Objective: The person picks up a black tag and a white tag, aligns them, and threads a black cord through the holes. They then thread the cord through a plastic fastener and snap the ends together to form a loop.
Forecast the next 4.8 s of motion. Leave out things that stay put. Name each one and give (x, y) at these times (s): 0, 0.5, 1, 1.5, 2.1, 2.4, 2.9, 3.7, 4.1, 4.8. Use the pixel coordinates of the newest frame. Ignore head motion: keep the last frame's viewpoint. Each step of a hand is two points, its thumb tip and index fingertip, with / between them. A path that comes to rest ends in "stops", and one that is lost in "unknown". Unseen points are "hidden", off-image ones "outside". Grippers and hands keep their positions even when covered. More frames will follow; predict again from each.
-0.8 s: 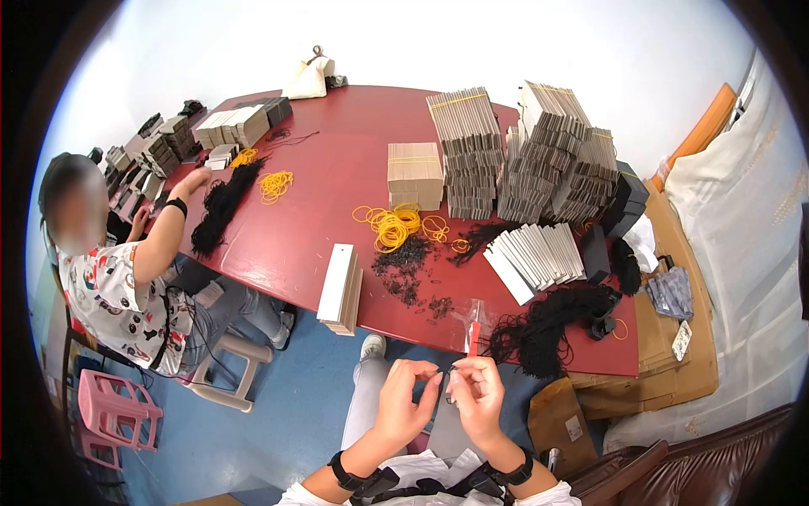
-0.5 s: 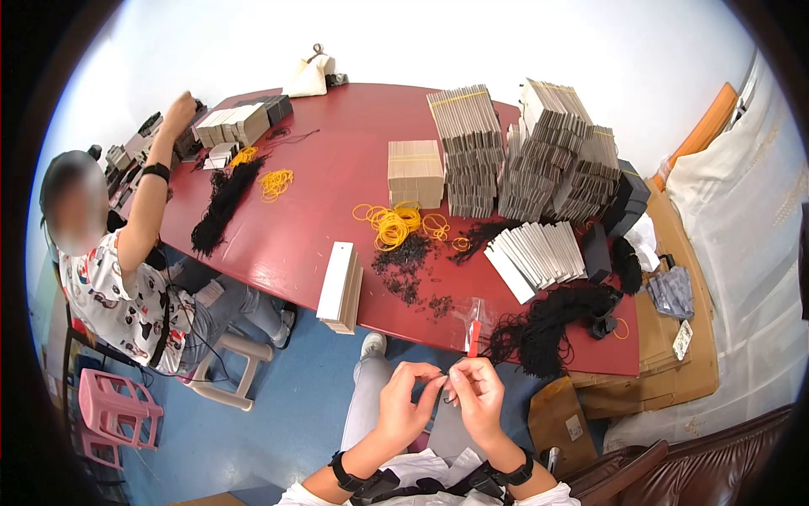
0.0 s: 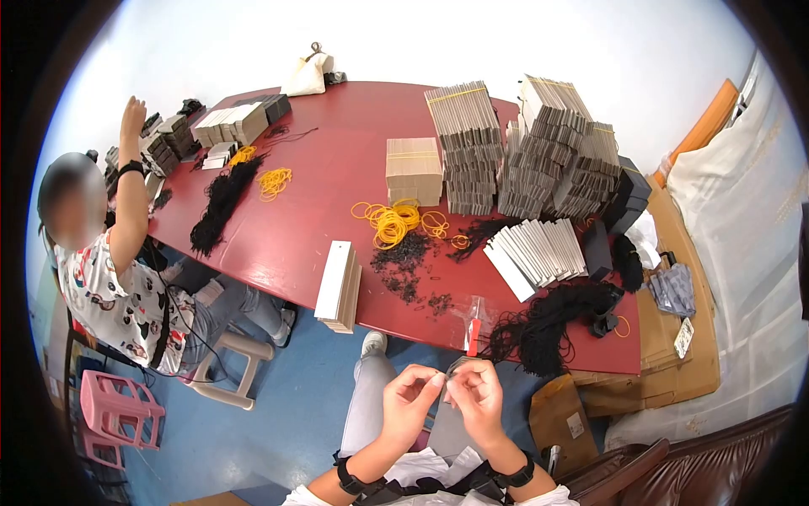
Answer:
black cord with plastic fastener: (446, 377) (402, 376) (455, 408) (459, 414) (444, 428) (435, 416) (450, 427) (452, 424) (450, 433) (459, 434)
left hand: (438, 380)/(440, 377) (395, 373)/(392, 373) (443, 402)/(448, 405) (450, 419)/(456, 419) (448, 404)/(450, 406) (418, 401)/(422, 403) (446, 441)/(449, 442) (451, 421)/(453, 417) (444, 412)/(447, 409) (463, 433)/(461, 432)
right hand: (456, 380)/(460, 375) (509, 418)/(505, 413) (463, 416)/(473, 411) (465, 413)/(473, 408) (442, 452)/(442, 446) (446, 437)/(441, 440) (466, 402)/(446, 405) (456, 426)/(466, 419) (463, 439)/(471, 430) (464, 435)/(470, 425)

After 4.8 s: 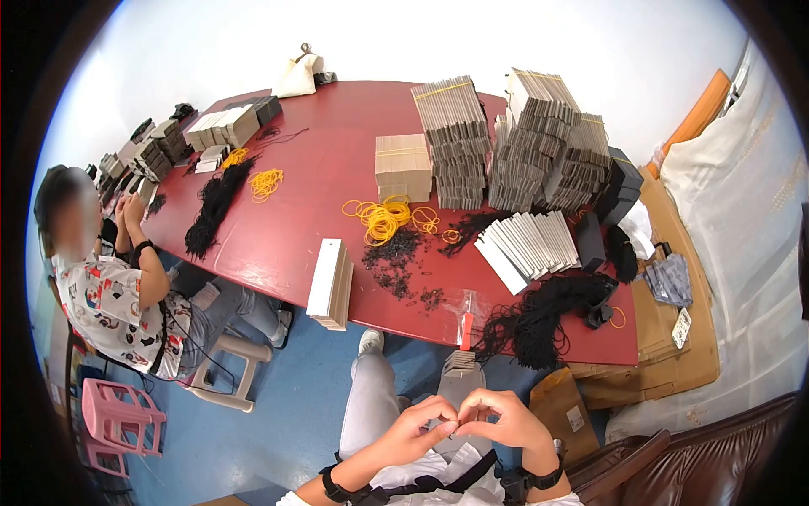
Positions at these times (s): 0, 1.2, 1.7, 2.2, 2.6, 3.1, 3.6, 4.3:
black cord with plastic fastener: (453, 429) (453, 427) (447, 407) (447, 409) (448, 419) (448, 421) (446, 407) (445, 398)
left hand: (456, 428)/(454, 427) (449, 420)/(452, 423) (433, 398)/(442, 413) (448, 415)/(451, 409) (441, 417)/(446, 420) (441, 419)/(448, 422) (439, 411)/(443, 406) (446, 400)/(445, 394)
right hand: (457, 430)/(463, 419) (459, 425)/(461, 420) (462, 403)/(467, 397) (459, 406)/(461, 403) (454, 416)/(455, 409) (451, 422)/(457, 412) (456, 417)/(456, 404) (460, 401)/(464, 396)

